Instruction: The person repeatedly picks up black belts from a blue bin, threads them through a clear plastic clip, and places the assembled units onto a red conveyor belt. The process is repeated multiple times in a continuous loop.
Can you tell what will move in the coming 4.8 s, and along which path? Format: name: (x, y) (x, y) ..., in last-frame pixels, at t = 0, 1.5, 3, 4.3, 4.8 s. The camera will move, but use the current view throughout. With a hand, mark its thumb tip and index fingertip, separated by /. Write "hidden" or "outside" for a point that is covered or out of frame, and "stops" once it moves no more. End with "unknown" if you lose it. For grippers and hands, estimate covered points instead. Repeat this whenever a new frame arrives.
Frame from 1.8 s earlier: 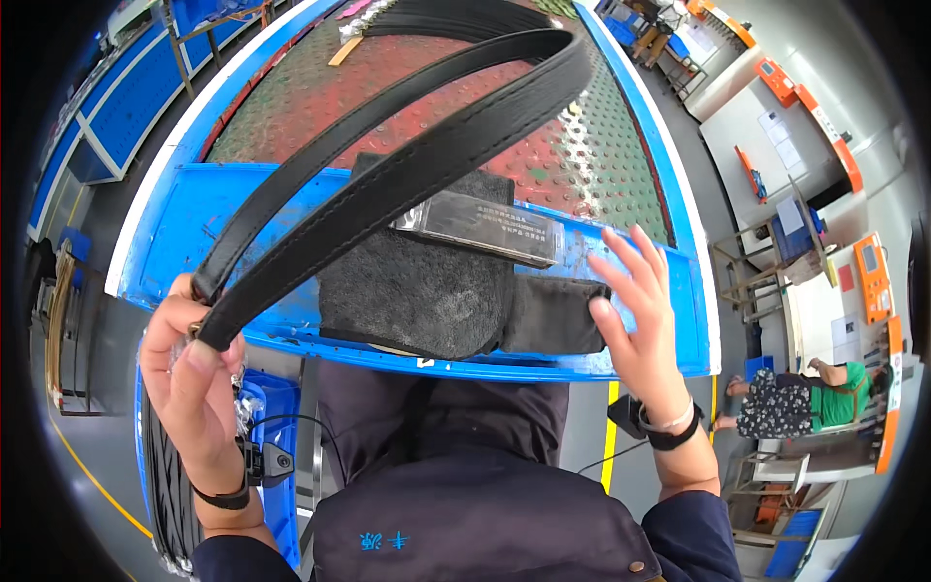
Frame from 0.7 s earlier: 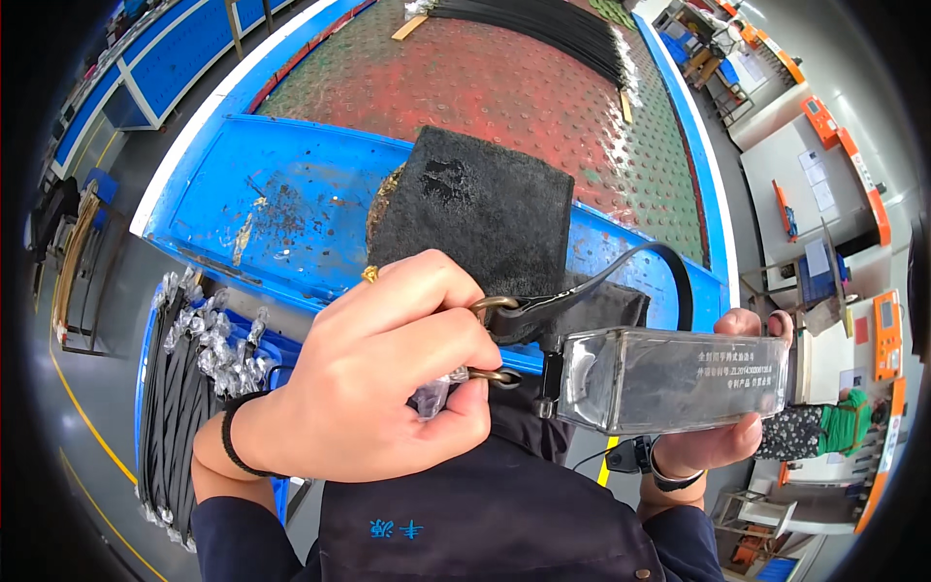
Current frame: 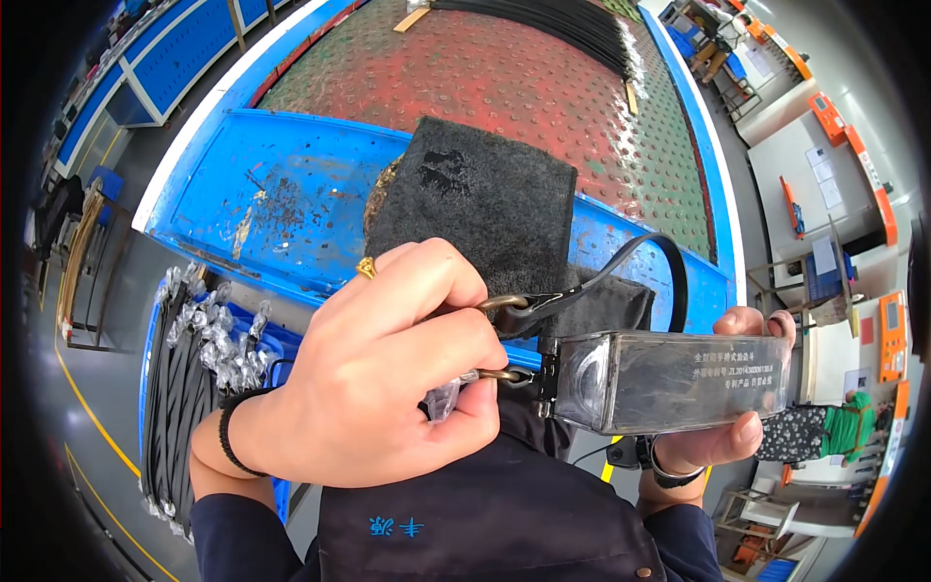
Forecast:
black leather strap with metal clasps: (666, 244) (435, 50) (675, 57) (676, 160) (719, 212)
clear plastic edge-paint applicator box: (669, 383) (617, 178) (537, 190) stops
left hand: (452, 380)/(482, 361) (243, 268)/(240, 271) (478, 385)/(488, 377) (462, 407)/(447, 380) (484, 412)/(487, 394)
right hand: (757, 422)/(766, 299) (692, 220)/(685, 185) (537, 452)/(534, 396) (636, 403)/(633, 365) (634, 448)/(614, 388)

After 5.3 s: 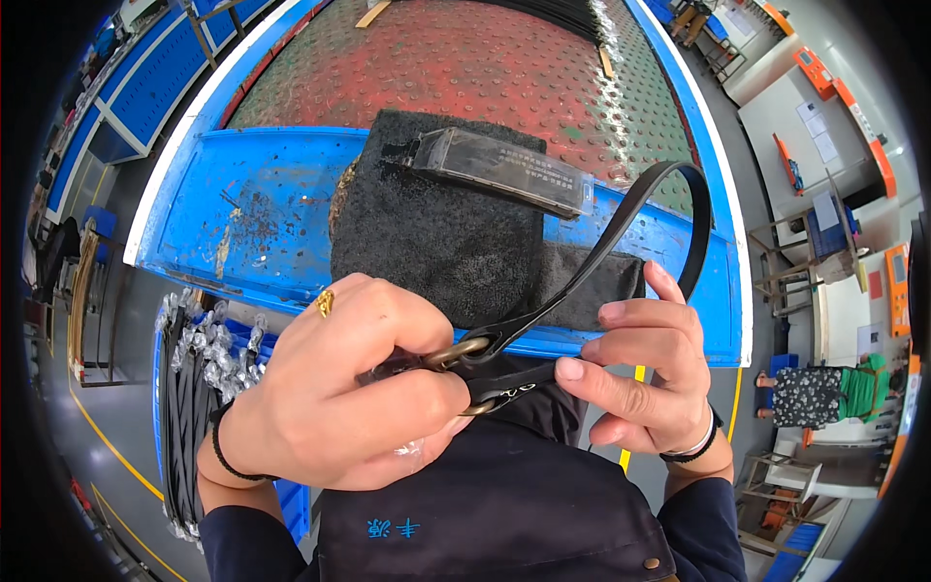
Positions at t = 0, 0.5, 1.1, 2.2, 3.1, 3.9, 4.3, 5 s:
black leather strap with metal clasps: (689, 170) (676, 139) (736, 107) (744, 286) (612, 333) (598, 432) (642, 458) (640, 466)
clear plastic edge-paint applicator box: (503, 172) (503, 172) (503, 172) (503, 172) (499, 164) (672, 338) (660, 379) (660, 388)
left hand: (455, 421)/(452, 399) (428, 409)/(416, 389) (406, 414)/(393, 408) (462, 400)/(474, 354) (225, 360)/(208, 356) (367, 408)/(377, 403) (429, 424)/(451, 423) (427, 428)/(445, 422)
right hand: (579, 449)/(553, 369) (674, 445)/(667, 374) (604, 335)/(612, 295) (601, 337)/(603, 302) (564, 215)/(576, 146) (784, 360)/(768, 244) (753, 406)/(751, 281) (757, 433)/(757, 297)

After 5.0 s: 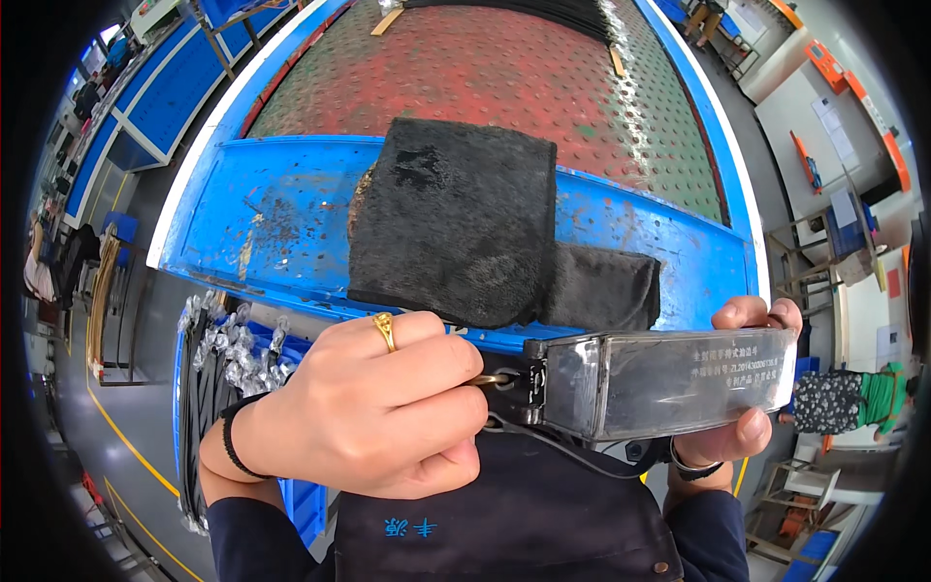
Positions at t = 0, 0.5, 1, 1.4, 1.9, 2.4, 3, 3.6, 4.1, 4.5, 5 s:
black leather strap with metal clasps: (644, 463) (622, 451) (623, 453) (653, 385) (641, 341) (669, 293) (685, 306) (659, 339) (633, 390) (651, 489) (649, 412)
clear plastic edge-paint applicator box: (662, 383) (690, 380) (681, 378) (689, 174) (520, 169) stops
left hand: (437, 420)/(454, 414) (458, 418)/(445, 421) (458, 423)/(436, 430) (394, 405)/(370, 401) (305, 395)/(302, 377) (439, 377)/(443, 366) (471, 392)/(471, 393) (466, 397)/(458, 403) (389, 404)/(398, 394) (416, 433)/(432, 421) (412, 434)/(407, 436)
right hand: (763, 431)/(767, 294) (797, 395)/(784, 275) (782, 399)/(774, 268) (786, 229)/(758, 167) (638, 240)/(646, 193) (589, 470)/(592, 391) (583, 502)/(562, 400) (680, 445)/(638, 305) (658, 318)/(655, 301) (572, 475)/(540, 404) (652, 314)/(635, 289)

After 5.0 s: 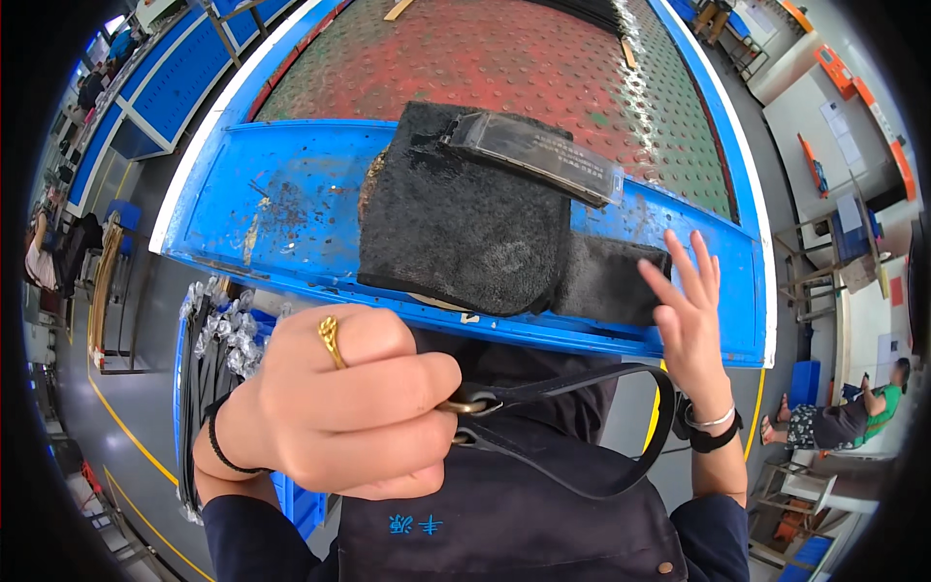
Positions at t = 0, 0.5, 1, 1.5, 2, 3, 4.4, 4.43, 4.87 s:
black leather strap with metal clasps: (666, 400) (658, 461) (657, 465) (682, 402) (752, 110) (606, 70) (685, 197) (686, 199) (690, 204)
clear plastic edge-paint applicator box: (535, 156) (535, 156) (535, 156) (535, 156) (535, 156) (773, 224) (703, 349) (701, 346) (686, 345)
left hand: (423, 422)/(418, 424) (473, 443)/(445, 430) (479, 451)/(437, 434) (427, 407)/(423, 402) (268, 292)/(293, 281) (295, 289)/(288, 264) (482, 369)/(494, 340) (482, 370)/(496, 341) (481, 379)/(503, 347)
right hand: (663, 305)/(646, 280) (634, 503)/(573, 417) (630, 477)/(573, 386) (634, 315)/(644, 271) (639, 315)/(640, 288) (851, 278)/(823, 198) (813, 375)/(796, 264) (811, 374)/(794, 260) (802, 366)/(783, 247)

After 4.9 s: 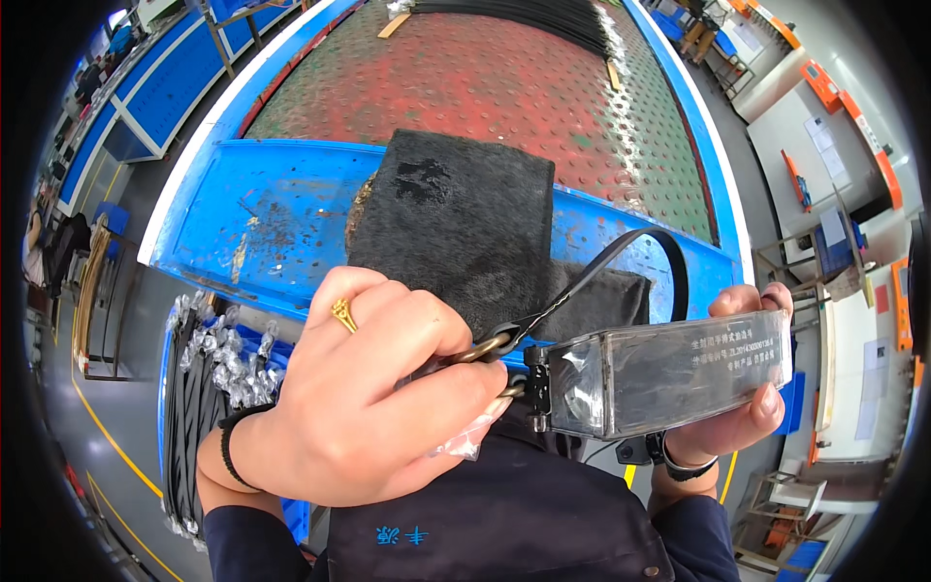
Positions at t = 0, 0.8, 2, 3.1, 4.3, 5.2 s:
black leather strap with metal clasps: (669, 243) (636, 211) outside (696, 64) (675, 215) (694, 209)
clear plastic edge-paint applicator box: (662, 375) (664, 377) (522, 180) stops
left hand: (467, 407)/(487, 378) (436, 392)/(438, 364) (282, 304)/(270, 303) (463, 389)/(457, 385) (456, 415)/(436, 397) (481, 417)/(475, 404)
right hand: (776, 391)/(761, 276) (770, 424)/(786, 295) (619, 243)/(638, 194) (517, 456)/(506, 395) (599, 456)/(578, 395) (613, 445)/(586, 378)

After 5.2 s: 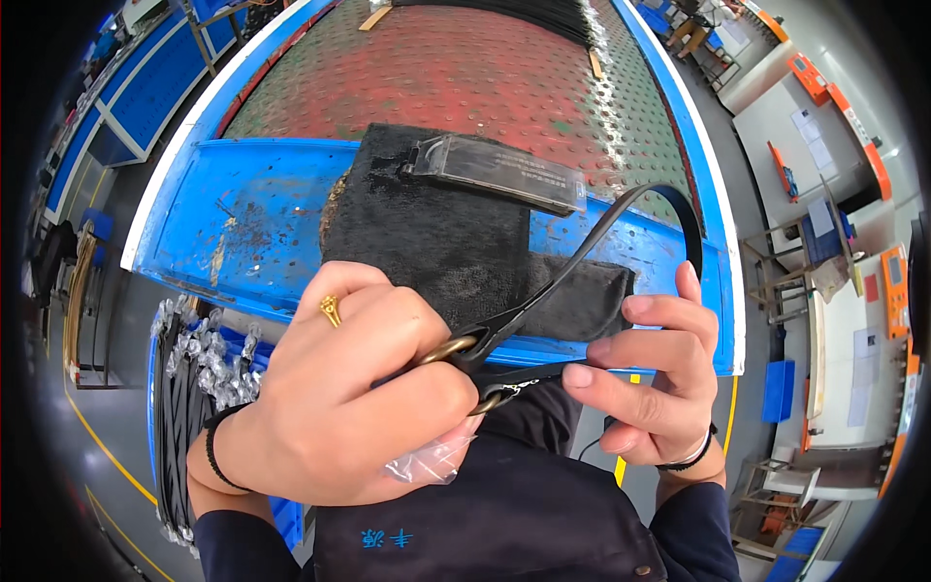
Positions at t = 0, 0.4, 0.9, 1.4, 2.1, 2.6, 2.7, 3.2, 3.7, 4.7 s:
black leather strap with metal clasps: (675, 196) (665, 186) (639, 116) outside outside (474, 9) outside (496, 10) stops
left hand: (456, 418)/(447, 405) (453, 408)/(441, 403) (411, 364)/(391, 351) (506, 333)/(489, 294) (149, 101)/(158, 100) (297, 9)/(297, 8) outside (380, 5)/(380, 7) (379, 8)/(376, 9) (370, 6)/(370, 10)
right hand: (595, 445)/(565, 375) (583, 427)/(557, 353) (598, 349)/(605, 308) (528, 385)/(524, 323) (739, 174)/(737, 192) (656, 90)/(661, 95) (634, 61)/(640, 66) (601, 46)/(605, 52) (595, 54)/(596, 58) (589, 63)/(589, 66)

